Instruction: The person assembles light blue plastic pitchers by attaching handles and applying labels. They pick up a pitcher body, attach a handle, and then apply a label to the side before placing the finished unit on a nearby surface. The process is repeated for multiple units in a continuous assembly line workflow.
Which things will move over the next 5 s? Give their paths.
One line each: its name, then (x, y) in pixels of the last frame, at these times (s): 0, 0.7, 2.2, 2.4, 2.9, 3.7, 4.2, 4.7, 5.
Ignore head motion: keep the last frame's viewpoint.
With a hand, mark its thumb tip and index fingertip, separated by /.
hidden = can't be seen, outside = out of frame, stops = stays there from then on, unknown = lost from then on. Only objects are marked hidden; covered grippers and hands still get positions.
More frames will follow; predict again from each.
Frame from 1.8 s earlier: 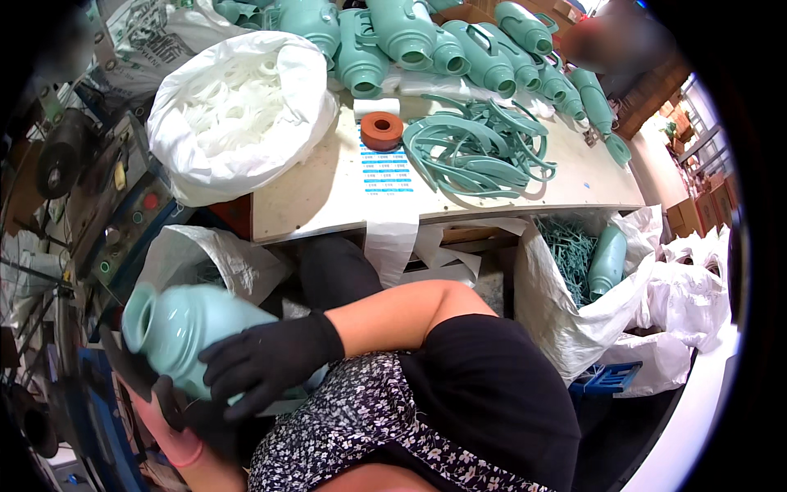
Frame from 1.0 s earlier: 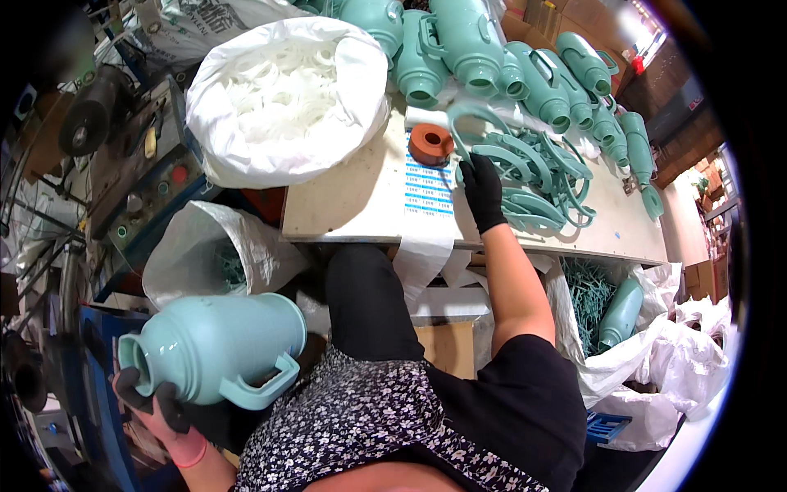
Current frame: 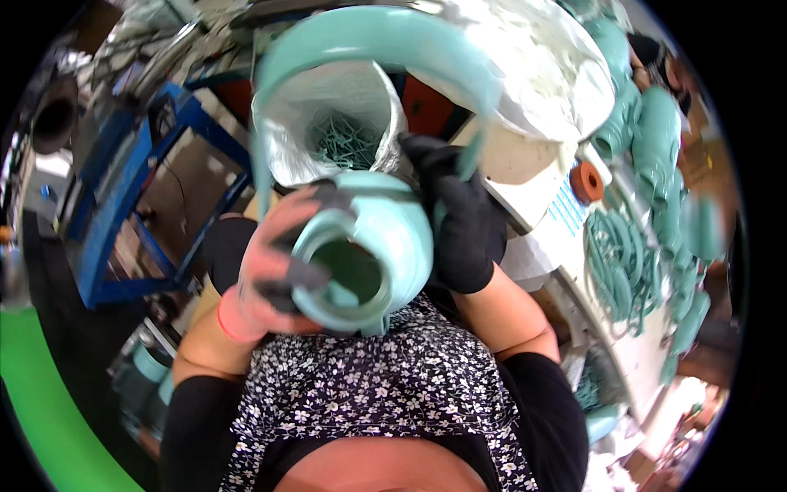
light blue plastic pitcher: (363, 250) (401, 252) (675, 96) (663, 91) stops
curved light blue handle: (375, 37) (405, 97) hidden hidden hidden hidden hidden hidden hidden
light blue plastic pitcher: hidden hidden hidden hidden (260, 466) (220, 400) (185, 343) (324, 282) (340, 262)
light blue plastic scrap: hidden hidden hidden hidden hidden hidden (106, 312) (333, 246) (373, 268)
left hand: (335, 326)/(339, 276) (371, 193)/(375, 168) (277, 216)/(273, 184) (205, 304)/(196, 294) (264, 404)/(252, 403) (210, 361)/(200, 366) (165, 301)/(123, 238) (346, 269)/(320, 203) (381, 273)/(365, 208)
right hand: (445, 168)/(422, 148) (480, 212)/(464, 174) (667, 134)/(668, 147) (587, 83)/(605, 75) (371, 174)/(358, 152) (396, 204)/(383, 187) (453, 178)/(439, 143) (388, 284)/(384, 241) (372, 296)/(365, 257)

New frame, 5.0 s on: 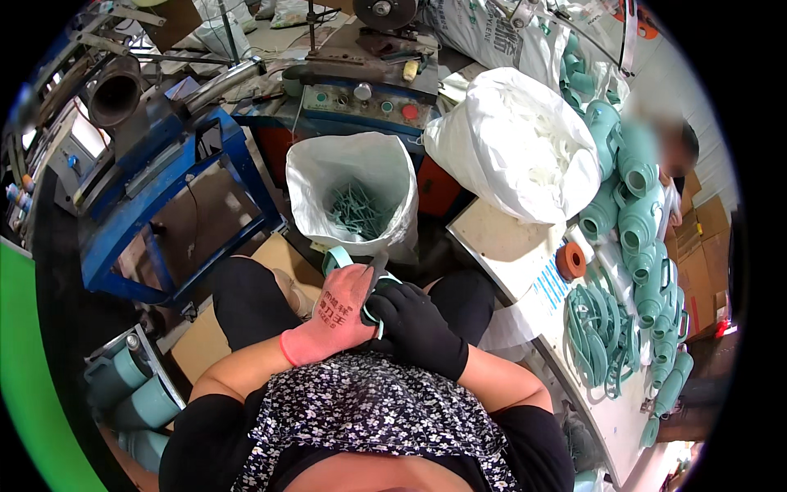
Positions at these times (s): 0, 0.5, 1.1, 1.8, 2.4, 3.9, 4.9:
light blue plastic pitcher: (366, 293) (415, 280) (391, 150) (454, 296) (457, 313) (395, 307) (384, 243)
white plastic ring: hidden hidden hidden (431, 300) (438, 339) hidden hidden
left hand: (380, 325)/(375, 266) (372, 330)/(358, 240) (339, 215)/(253, 115) (417, 339)/(437, 277) (433, 366)/(465, 315) (319, 252)/(326, 243) (339, 125)/(343, 117)
right hand: (372, 341)/(371, 306) (369, 328)/(357, 300) (549, 162)/(550, 159) (430, 335)/(436, 317) (439, 360)/(438, 349) (548, 272)/(559, 259) (513, 313)/(519, 308)

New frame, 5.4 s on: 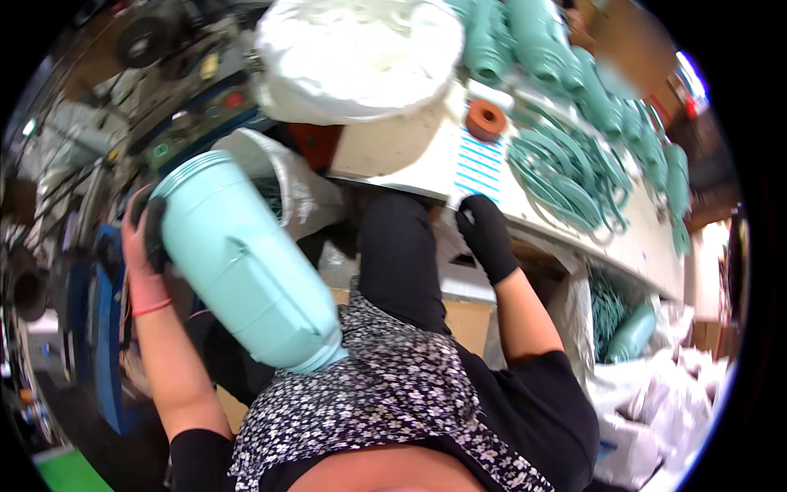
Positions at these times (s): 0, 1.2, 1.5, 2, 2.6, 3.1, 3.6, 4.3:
light blue plastic pitcher: (246, 264) (296, 235) (282, 255) (244, 267) (213, 275) (229, 298) (244, 331) (301, 299)
small blue and white label: hidden (299, 343) (290, 338) (282, 334) (277, 324) hidden hidden hidden
curved light blue handle: hidden hidden hidden (596, 169) (612, 150) (358, 276) (198, 162) (218, 183)
left hand: (156, 200)/(155, 186) (143, 286)/(104, 235) (226, 218)/(195, 147) (164, 201)/(166, 190) (102, 240)/(111, 222) (199, 340)/(142, 309) (268, 390)/(209, 367) (227, 269)/(239, 264)
right hand: (460, 214)/(465, 209) (318, 266)/(300, 263) (307, 282)/(281, 281) (583, 186)/(589, 184) (610, 164)/(616, 147) (384, 310)/(378, 293) (259, 207)/(255, 223) (320, 207)/(299, 219)

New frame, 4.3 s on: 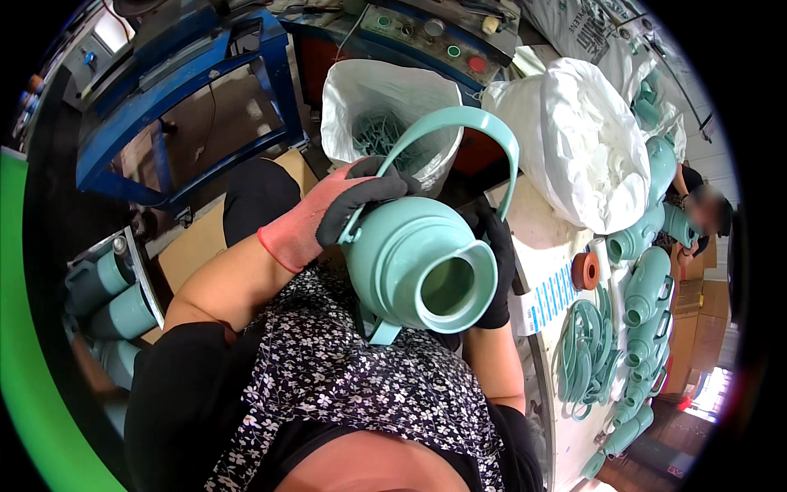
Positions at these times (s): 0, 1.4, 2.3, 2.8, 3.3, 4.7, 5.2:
light blue plastic pitcher: (418, 262) (628, 261) hidden hidden hidden hidden hidden
light blue plastic pitcher: (123, 315) (123, 315) (123, 315) (118, 319) (112, 297) (469, 195) (498, 100)
left hand: (403, 180)/(407, 185) (404, 188)/(416, 144) (162, 325)/(149, 322) (152, 305)/(139, 293) (85, 293)/(82, 271) (305, 146)/(313, 121) (432, 129)/(456, 65)
right hand: (493, 217)/(469, 206) (576, 324)/(584, 314) (439, 190)/(441, 166) (458, 217)/(464, 189) (415, 229)/(420, 203) (543, 245)/(543, 236) (482, 134)/(488, 107)

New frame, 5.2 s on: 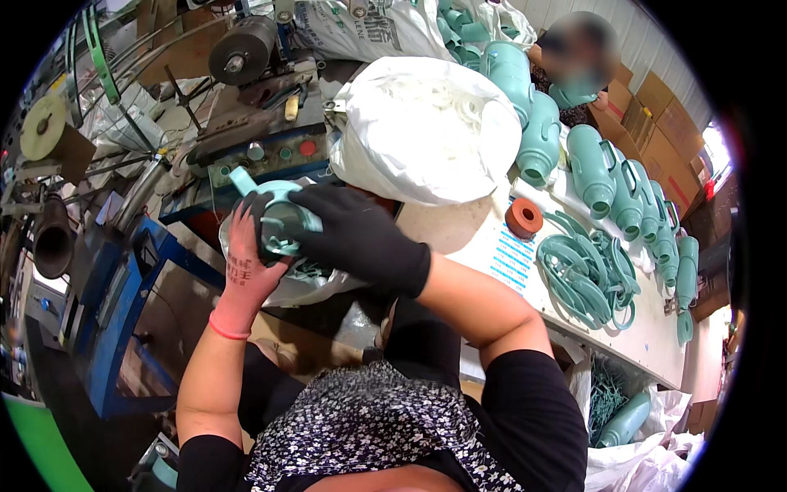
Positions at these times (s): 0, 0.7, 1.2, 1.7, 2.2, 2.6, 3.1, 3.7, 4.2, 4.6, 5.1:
light blue plastic pitcher: (280, 219) (207, 277) (336, 358) (347, 351) (395, 358) (424, 341) (399, 345) (355, 330) (364, 321) (358, 326) (355, 327)
white plastic ring: hidden (456, 118) (444, 157) (423, 221) (385, 321) (404, 334) hidden hidden hidden hidden hidden
left hand: (291, 251)/(262, 198) (175, 363)/(95, 320) (343, 370)/(325, 317) (337, 360)/(309, 303) (351, 348)/(346, 290) (400, 367)/(418, 318) (346, 279)/(340, 249) (265, 269)/(261, 259) (256, 272)/(252, 251) (251, 283)/(245, 263) (248, 290)/(241, 269)
right hand: (306, 239)/(297, 214) (452, 121)/(451, 117) (363, 325)/(348, 309) (366, 354)/(364, 331) (387, 354)/(386, 330) (403, 359)/(400, 352) (413, 383)/(402, 377) (499, 301)/(504, 295) (502, 302)/(506, 292) (503, 300)/(504, 299) (499, 302)/(505, 289)

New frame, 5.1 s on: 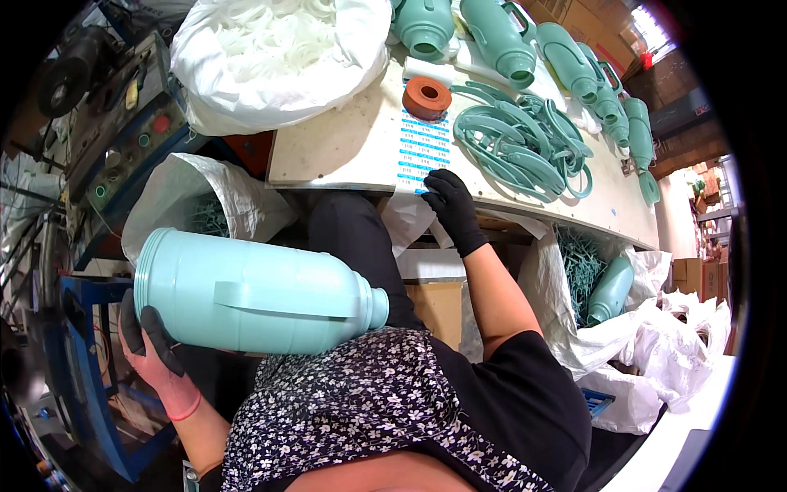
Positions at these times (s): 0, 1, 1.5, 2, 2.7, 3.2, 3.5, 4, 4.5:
light blue plastic pitcher: (258, 295) (258, 263) (217, 270) (212, 288) (221, 309) (222, 301) (233, 296) (249, 290) (226, 322)
small blue and white label: (423, 191) (268, 243) (179, 259) hidden hidden hidden hidden hidden hidden
curved light blue handle: hidden hidden hidden hidden (470, 98) (433, 26) (215, 354) (278, 249) (211, 66)
left hand: (144, 311)/(132, 293) (169, 262)/(150, 217) (115, 298)/(99, 275) (150, 318)/(101, 252) (193, 342)/(166, 311) (217, 340)/(146, 281) (235, 335)/(161, 276) (228, 323)/(172, 242) (261, 396)/(166, 384)
right hand: (424, 198)/(427, 182) (298, 235)/(255, 169) (350, 294)/(316, 229) (244, 357)/(224, 362) (482, 106)/(479, 104) (461, 84)/(467, 55) (283, 357)/(238, 355) (327, 217)/(316, 193) (289, 177)/(262, 165)

